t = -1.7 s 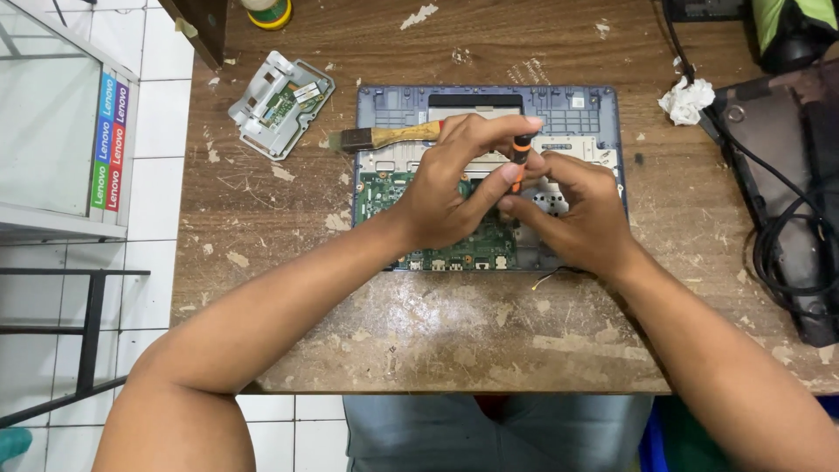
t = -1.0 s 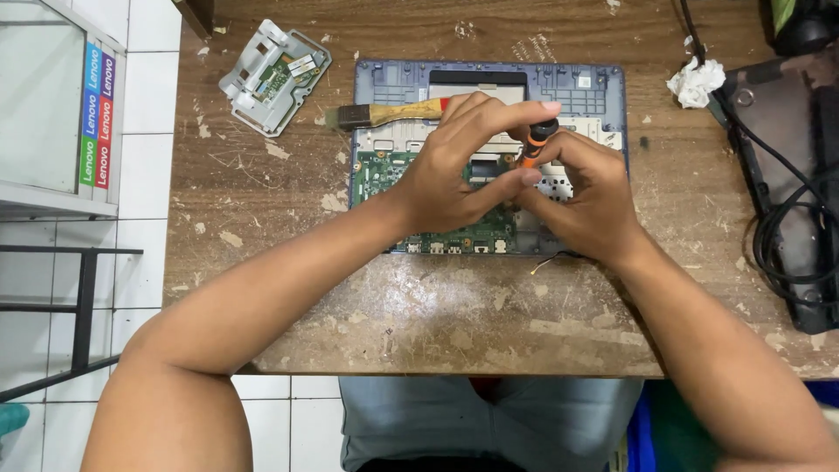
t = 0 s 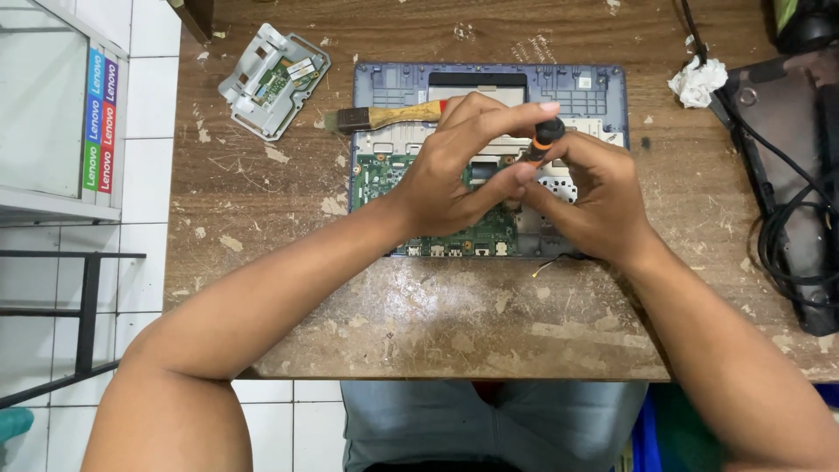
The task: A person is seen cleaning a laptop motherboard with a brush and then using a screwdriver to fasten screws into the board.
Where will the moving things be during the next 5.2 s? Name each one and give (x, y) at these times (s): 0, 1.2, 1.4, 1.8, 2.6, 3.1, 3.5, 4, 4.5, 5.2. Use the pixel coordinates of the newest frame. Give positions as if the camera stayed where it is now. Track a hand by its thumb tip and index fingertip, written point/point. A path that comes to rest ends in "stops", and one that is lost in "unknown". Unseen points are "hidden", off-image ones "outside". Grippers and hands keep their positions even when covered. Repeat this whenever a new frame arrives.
orange and black screwdriver: (534, 155) (516, 156) (523, 155) (524, 153) (521, 155) (520, 153) (520, 153) (523, 151) (531, 153) (628, 122)
left hand: (532, 173)/(545, 112) (533, 173)/(535, 124) (531, 166)/(542, 124) (531, 164)/(543, 125) (535, 172)/(535, 131) (529, 164)/(532, 129) (534, 172)/(533, 127) (533, 168)/(541, 123) (532, 168)/(546, 115) (551, 201)/(545, 167)
right hand: (516, 182)/(524, 175) (512, 189)/(510, 167) (509, 188)/(513, 179) (511, 189)/(511, 181) (509, 194)/(514, 183) (514, 189)/(514, 158) (510, 191)/(516, 168) (506, 192)/(515, 183) (509, 188)/(516, 176) (615, 139)/(620, 93)

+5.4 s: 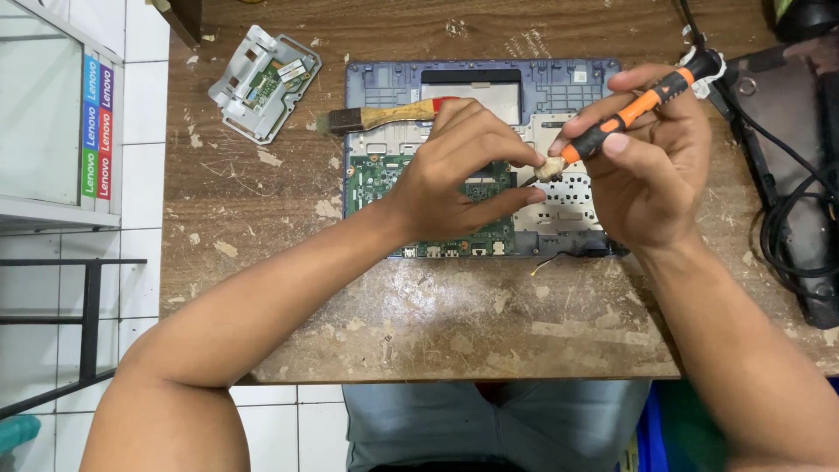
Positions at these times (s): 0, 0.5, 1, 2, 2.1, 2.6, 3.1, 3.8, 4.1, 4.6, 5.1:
orange and black screwdriver: (623, 119) (614, 112) (612, 118) (625, 114) (623, 115) (622, 119) (624, 125) (568, 161) (563, 163) (532, 177) (528, 166)
left hand: (548, 196)/(538, 167) (534, 162)/(532, 151) (517, 147)/(521, 145) (504, 126)/(513, 112) (504, 125)/(510, 111) (505, 127)/(510, 112) (524, 153)/(537, 128) (514, 136)/(527, 139) (510, 136)/(524, 144) (535, 206)/(557, 161) (524, 174)/(545, 154)
right hand: (608, 140)/(614, 87) (578, 124)/(607, 96) (577, 124)/(605, 102) (600, 113)/(638, 96) (599, 114)/(636, 99) (591, 121)/(632, 100) (594, 122)/(607, 111) (534, 173)/(547, 162) (527, 176)/(538, 165) (520, 201)/(516, 175) (520, 198)/(509, 172)

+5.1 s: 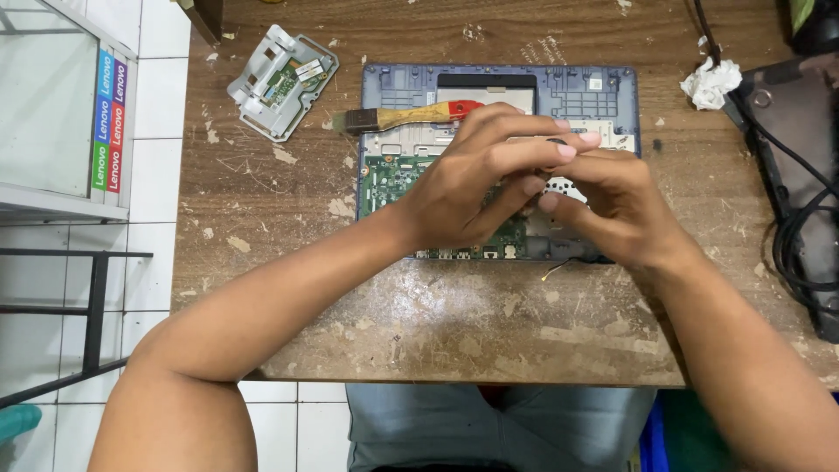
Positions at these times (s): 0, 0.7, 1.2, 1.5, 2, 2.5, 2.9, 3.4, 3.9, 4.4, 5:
orange and black screwdriver: (544, 170) (543, 181) (555, 186) (577, 180) (560, 173) (554, 168) (554, 181) (557, 169) stops
left hand: (540, 178)/(563, 159) (551, 200)/(553, 157) (579, 209)/(576, 176) (580, 201)/(590, 177) (577, 191)/(574, 161) (573, 190)/(570, 156) (578, 208)/(577, 170) (576, 186)/(584, 149) (582, 195)/(588, 155) (571, 179)/(592, 154) (572, 176)/(579, 149)
right hand: (534, 202)/(524, 176) (520, 200)/(544, 191) (523, 201)/(546, 194) (532, 211)/(539, 196) (520, 208)/(542, 191) (531, 212)/(546, 194) (534, 208)/(540, 193) (527, 201)/(533, 188) (525, 207)/(528, 194) (538, 204)/(526, 180) (546, 207)/(528, 184)

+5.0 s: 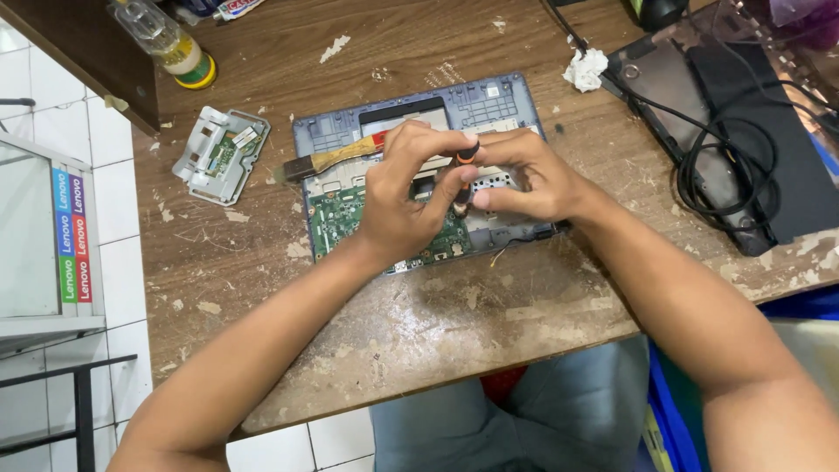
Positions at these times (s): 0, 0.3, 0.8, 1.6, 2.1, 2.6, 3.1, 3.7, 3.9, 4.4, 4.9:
left hand: (475, 166)/(471, 142) (486, 188)/(471, 160) (479, 174)/(477, 149) (479, 174)/(476, 149) (489, 183)/(464, 148) (465, 165)/(458, 128) (474, 173)/(457, 128) (474, 168)/(458, 117) (477, 171)/(452, 117) (474, 169)/(453, 118) (469, 161)/(445, 106)
right hand: (467, 198)/(449, 183) (469, 196)/(450, 188) (465, 201)/(462, 183) (458, 201)/(455, 189) (459, 202)/(454, 182) (456, 202)/(453, 185) (460, 203)/(450, 179) (459, 198)/(457, 171) (455, 200)/(459, 174) (457, 201)/(467, 182) (457, 188)/(462, 169)

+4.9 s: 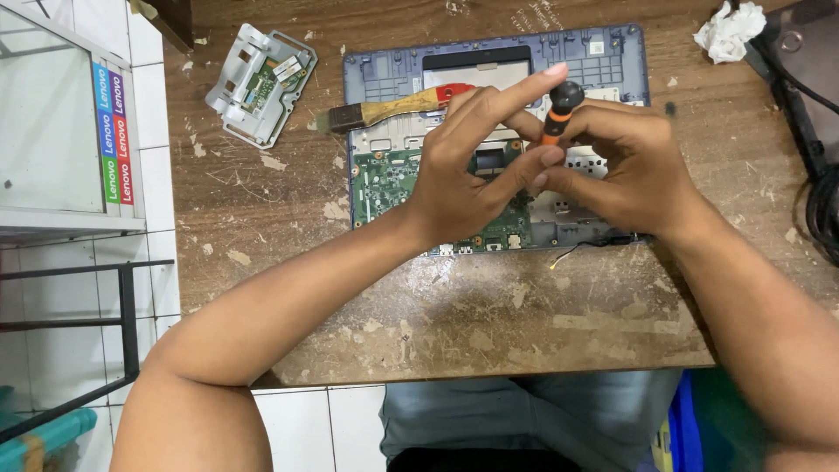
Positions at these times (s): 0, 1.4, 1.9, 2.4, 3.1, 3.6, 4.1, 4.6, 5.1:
orange and black screwdriver: (552, 132) (658, 77) (659, 93) (662, 99) (655, 103) (656, 103) (658, 99) (630, 119) (645, 113)
left hand: (560, 151)/(550, 77) (560, 151)/(561, 133) (531, 116)/(536, 110) (522, 104)/(528, 100) (518, 101)/(525, 99) (516, 99)/(526, 105) (518, 99)/(528, 106) (517, 99)/(527, 100) (511, 95)/(524, 96)
right hand: (532, 177)/(543, 155) (600, 106)/(646, 54) (597, 103)/(665, 67) (603, 103)/(680, 76) (594, 117)/(673, 85) (595, 114)/(671, 84) (601, 115)/(680, 80) (578, 132)/(638, 112) (593, 129)/(660, 103)

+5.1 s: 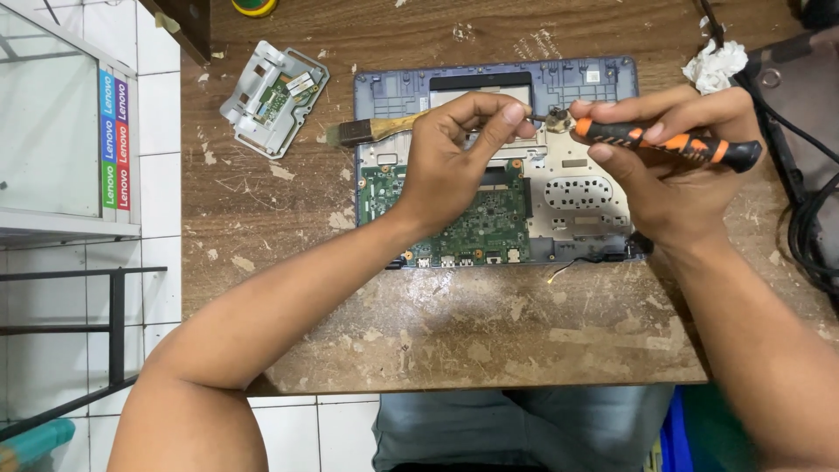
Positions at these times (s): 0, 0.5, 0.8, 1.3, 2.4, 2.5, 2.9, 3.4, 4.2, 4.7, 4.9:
orange and black screwdriver: (642, 138) (633, 149) (628, 160) (632, 155) (576, 136) (573, 135) (567, 123) (552, 118) (561, 118) (563, 123) (557, 146)
left hand: (518, 117)/(529, 118) (519, 116)/(529, 116) (515, 113)/(528, 116) (518, 117)/(529, 115) (508, 145)/(537, 120) (512, 141)/(539, 109) (587, 142)/(598, 96) (570, 130)/(574, 94) (570, 128)/(583, 104) (567, 129)/(578, 105) (577, 162)/(579, 123)
right hand: (593, 150)/(655, 129) (582, 157)/(648, 149) (575, 164)/(640, 165) (573, 160)/(644, 150) (545, 158)/(556, 112) (541, 159)/(554, 120) (534, 143)/(564, 136) (529, 157)/(550, 140) (537, 149)/(556, 135) (538, 154)/(548, 134) (545, 147)/(563, 149)

